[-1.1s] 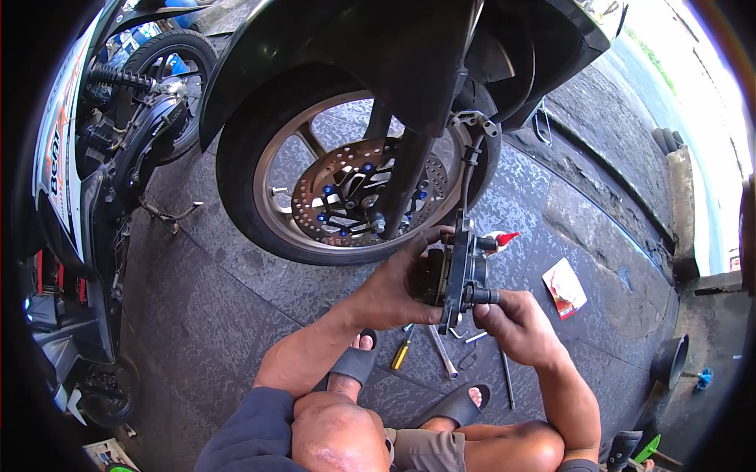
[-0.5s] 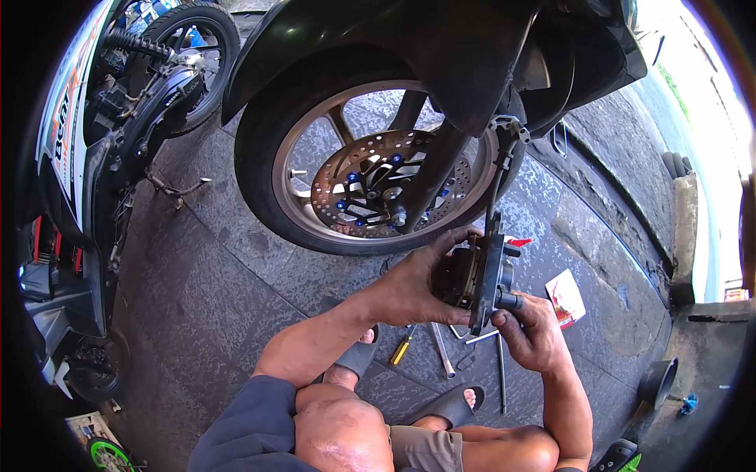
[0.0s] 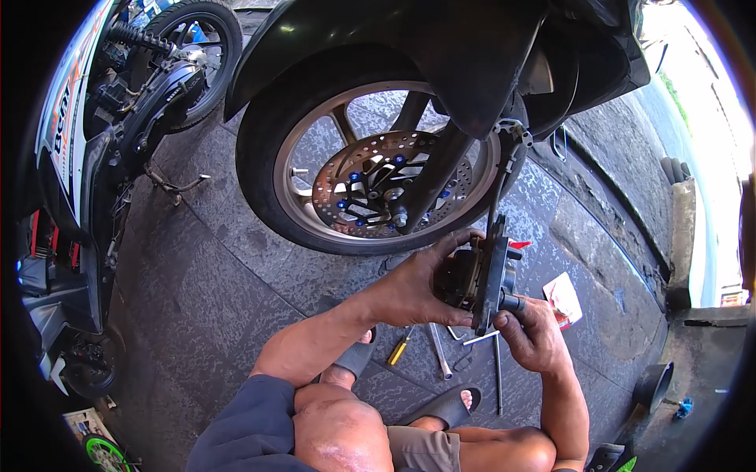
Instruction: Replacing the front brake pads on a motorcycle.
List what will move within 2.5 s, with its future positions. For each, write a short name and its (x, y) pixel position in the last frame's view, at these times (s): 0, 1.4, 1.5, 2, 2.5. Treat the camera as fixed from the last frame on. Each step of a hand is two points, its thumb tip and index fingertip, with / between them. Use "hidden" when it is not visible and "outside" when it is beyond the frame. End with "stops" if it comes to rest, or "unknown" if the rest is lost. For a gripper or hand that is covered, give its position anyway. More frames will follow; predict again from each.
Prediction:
black brake caliper: (489, 277) (502, 274) (506, 276) (499, 280) (506, 279)
worn brake pad: (472, 278) (484, 277) (486, 279) (482, 280) (478, 259)
left hand: (466, 329)/(479, 231) (477, 323)/(476, 234) (477, 320)/(481, 236) (478, 318)/(485, 234) (478, 306)/(479, 215)
right hand: (495, 314)/(497, 319) (520, 310)/(512, 244) (523, 310)/(514, 244) (513, 318)/(513, 246) (520, 311)/(513, 244)

